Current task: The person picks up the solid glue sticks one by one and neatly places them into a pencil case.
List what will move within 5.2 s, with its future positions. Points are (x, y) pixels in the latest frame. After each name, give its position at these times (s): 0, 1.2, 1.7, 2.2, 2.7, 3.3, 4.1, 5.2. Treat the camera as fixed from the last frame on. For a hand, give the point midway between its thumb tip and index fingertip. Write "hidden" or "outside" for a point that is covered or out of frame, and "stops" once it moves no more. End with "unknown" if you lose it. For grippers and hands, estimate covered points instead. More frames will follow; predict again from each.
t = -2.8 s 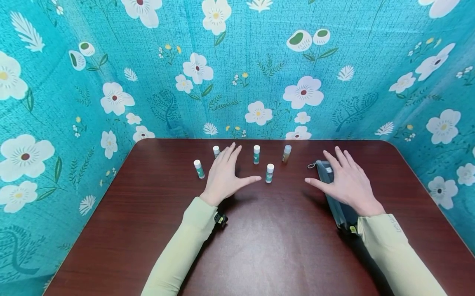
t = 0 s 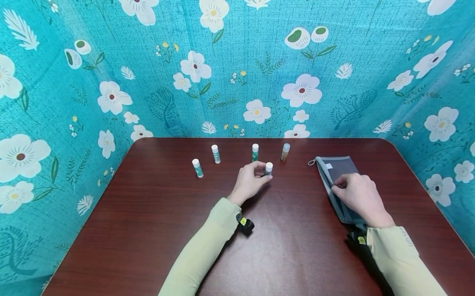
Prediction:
gray mesh pencil case: (341, 189) (323, 186) (320, 186) (318, 186) (316, 188) (313, 190) (312, 194) (310, 194)
green and white glue stick: (269, 171) (268, 171) (267, 173) (272, 177) (275, 179) (279, 181) (283, 183) (287, 183)
left hand: (273, 171) (273, 170) (273, 172) (277, 176) (281, 177) (283, 179) (288, 180) (292, 181)
right hand: (339, 187) (322, 184) (317, 183) (315, 183) (311, 184) (309, 186) stops

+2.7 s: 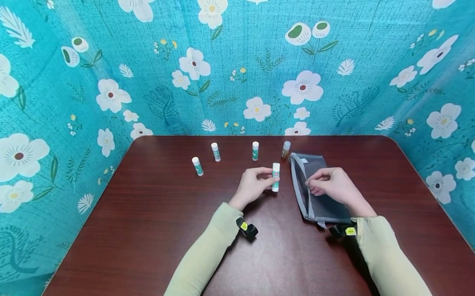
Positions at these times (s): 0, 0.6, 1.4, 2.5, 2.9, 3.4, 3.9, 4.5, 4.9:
green and white glue stick: (275, 178) (280, 180) (284, 181) (287, 182) (287, 181) (299, 182) hidden hidden hidden
left hand: (281, 176) (284, 177) (289, 178) (292, 179) (291, 178) (291, 177) (287, 172) (282, 159) (285, 152)

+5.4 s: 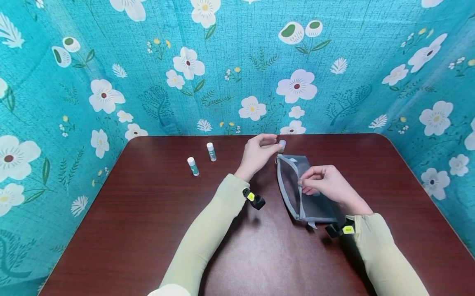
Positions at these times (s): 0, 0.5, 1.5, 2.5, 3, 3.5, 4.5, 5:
left hand: (284, 140) (291, 128) (291, 143) (287, 149) (286, 147) (286, 143) stops

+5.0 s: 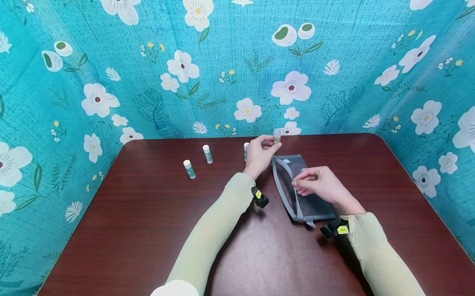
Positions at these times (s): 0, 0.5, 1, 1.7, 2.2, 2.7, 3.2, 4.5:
amber glue stick with translucent cap: (277, 139) (277, 139) (276, 141) (277, 150) (275, 156) (274, 161) (275, 169) (277, 182)
left hand: (282, 140) (282, 140) (281, 140) (281, 148) (279, 155) (279, 161) (281, 169) (283, 182)

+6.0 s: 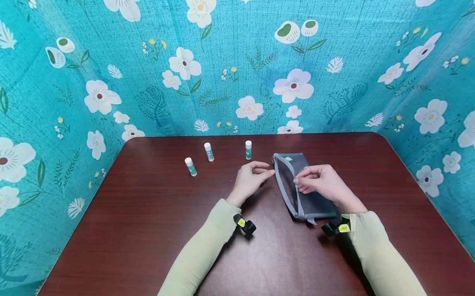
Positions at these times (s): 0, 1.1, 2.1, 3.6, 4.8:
left hand: (276, 169) (256, 149) (247, 141) (253, 150) (252, 154)

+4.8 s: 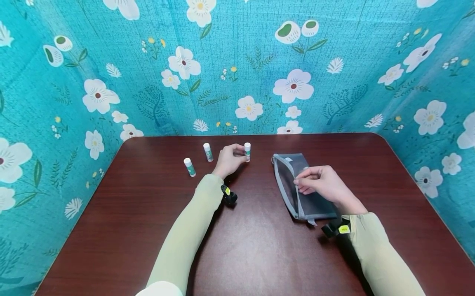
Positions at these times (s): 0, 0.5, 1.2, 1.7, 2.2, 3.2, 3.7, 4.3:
green and white glue stick: (247, 152) (247, 150) (249, 152) (250, 154) (254, 157) (263, 163) (268, 167) (271, 169)
left hand: (251, 154) (252, 152) (253, 153) (254, 155) (258, 158) (268, 164) (271, 168) (274, 172)

